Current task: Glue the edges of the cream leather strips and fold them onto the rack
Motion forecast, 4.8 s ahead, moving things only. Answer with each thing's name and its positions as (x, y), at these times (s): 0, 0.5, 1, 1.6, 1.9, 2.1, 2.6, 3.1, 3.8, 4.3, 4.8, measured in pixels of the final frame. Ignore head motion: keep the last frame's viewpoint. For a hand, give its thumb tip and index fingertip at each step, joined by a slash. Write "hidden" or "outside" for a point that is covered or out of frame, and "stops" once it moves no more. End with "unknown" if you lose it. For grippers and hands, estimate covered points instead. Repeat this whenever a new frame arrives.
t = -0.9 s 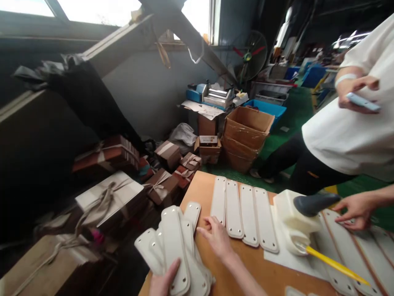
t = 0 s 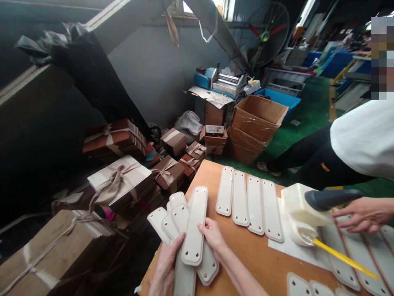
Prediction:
bunch of cream leather strips: (179, 238) (173, 241) (171, 254) outside outside outside outside (188, 284) (174, 272) (178, 281) (167, 282)
cream leather strip: (195, 225) (210, 185) stops
cream leather strip: hidden hidden (189, 257) outside outside outside outside stops
cream leather strip: hidden hidden hidden outside outside outside outside outside outside outside (228, 295)
left hand: (186, 233)/(181, 225) (174, 239)/(168, 233) (179, 249)/(174, 241) outside/(183, 295) outside outside outside outside/(189, 295) outside/(177, 285) outside/(181, 286) outside/(170, 280)
right hand: (196, 222)/(198, 229) (211, 186)/(213, 188) (192, 246)/(196, 235) outside outside outside outside outside/(265, 284) outside/(228, 271) outside/(210, 282) outside/(199, 275)

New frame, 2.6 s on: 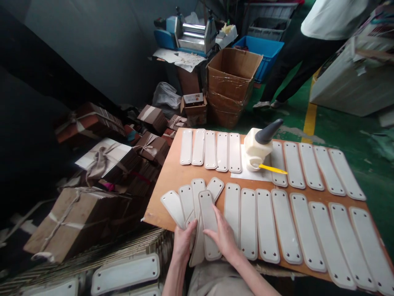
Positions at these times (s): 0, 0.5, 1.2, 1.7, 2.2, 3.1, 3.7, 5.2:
bunch of cream leather strips: (192, 214) (171, 210) (160, 206) (163, 210) (154, 211) (147, 218) (130, 199) hidden
cream leather strip: (209, 225) (217, 213) (196, 213) (198, 211) (198, 209) (203, 212) (207, 203) (207, 203)
cream leather strip: hidden (201, 223) (203, 221) (200, 184) stops
cream leather strip: hidden (181, 209) (171, 206) (173, 208) (171, 207) (183, 203) (186, 203) (183, 190)
cream leather strip: hidden hidden hidden hidden hidden hidden (136, 202) (156, 189)
cream leather strip: hidden hidden hidden hidden hidden hidden (120, 194) (170, 155)
left hand: (195, 220)/(193, 212) (177, 219)/(173, 215) (166, 215)/(163, 212) (169, 218)/(166, 212) (159, 216)/(158, 210) (156, 219)/(153, 216) (143, 206)/(140, 203) (170, 156)/(165, 153)
right hand: (208, 230)/(212, 205) (218, 213)/(223, 198) (202, 214)/(200, 199) (188, 217)/(184, 205) (174, 218)/(179, 204) (182, 209)/(181, 204) (177, 214)/(172, 208) (174, 178)/(172, 176)

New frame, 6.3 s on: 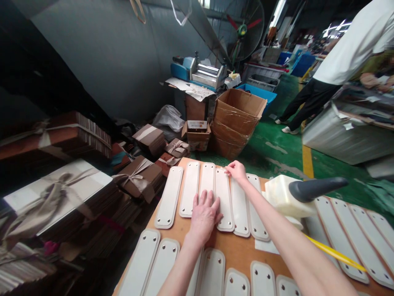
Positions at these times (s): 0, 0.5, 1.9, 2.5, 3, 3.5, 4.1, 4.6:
cream leather strip: (240, 206) (240, 206) (241, 198) stops
left hand: (220, 215)/(219, 200) (220, 215)/(220, 200) (227, 217)/(230, 215) (237, 230)/(237, 232) (238, 230)/(237, 232) (240, 231)/(241, 230) outside outside
right hand: (225, 166)/(226, 166) (223, 169)/(221, 170) (240, 218)/(239, 220) (244, 215)/(243, 216) (242, 218)/(241, 220) (253, 221)/(256, 224) outside outside

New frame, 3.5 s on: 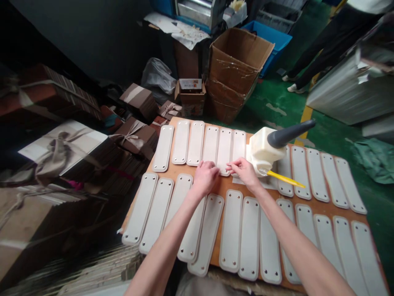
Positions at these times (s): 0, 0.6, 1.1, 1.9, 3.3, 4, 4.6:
left hand: (218, 173)/(219, 173) (160, 269)/(166, 278) (171, 289)/outside outside/(248, 294) (291, 264)/(293, 253) outside outside
right hand: (228, 165)/(231, 168) (225, 256)/(222, 254) (220, 289)/(219, 293) (277, 279)/(267, 274) (317, 286)/(316, 290) outside outside

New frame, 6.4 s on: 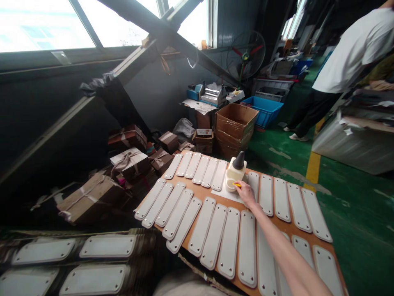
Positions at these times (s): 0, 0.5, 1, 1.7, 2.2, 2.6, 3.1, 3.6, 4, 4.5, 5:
yellow glue brush: (238, 185) (237, 193) (239, 187) (246, 195) (236, 191) (233, 194) (222, 168) (222, 164) (218, 183) (220, 165) (217, 182)
right hand: (235, 186)/(233, 186) (235, 193)/(233, 193) (234, 184)/(237, 185) (246, 191)/(248, 196) (233, 191)/(232, 189) (229, 194)/(227, 191) (218, 167)/(217, 165) (218, 162)/(217, 162) (215, 182)/(213, 181) (217, 164)/(215, 163) (214, 180)/(212, 178)

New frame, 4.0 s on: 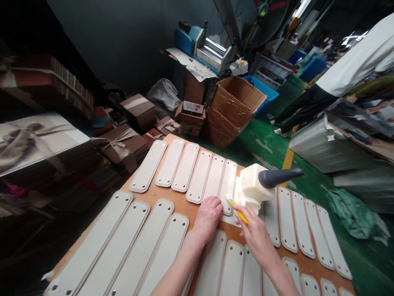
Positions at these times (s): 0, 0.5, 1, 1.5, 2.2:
yellow glue brush: (238, 212) (237, 174) (241, 215) (244, 206) (239, 217)
right hand: (238, 215)/(231, 208) (236, 177)/(231, 172) (241, 217)/(234, 208) (243, 209)/(236, 203) (238, 214)/(233, 212)

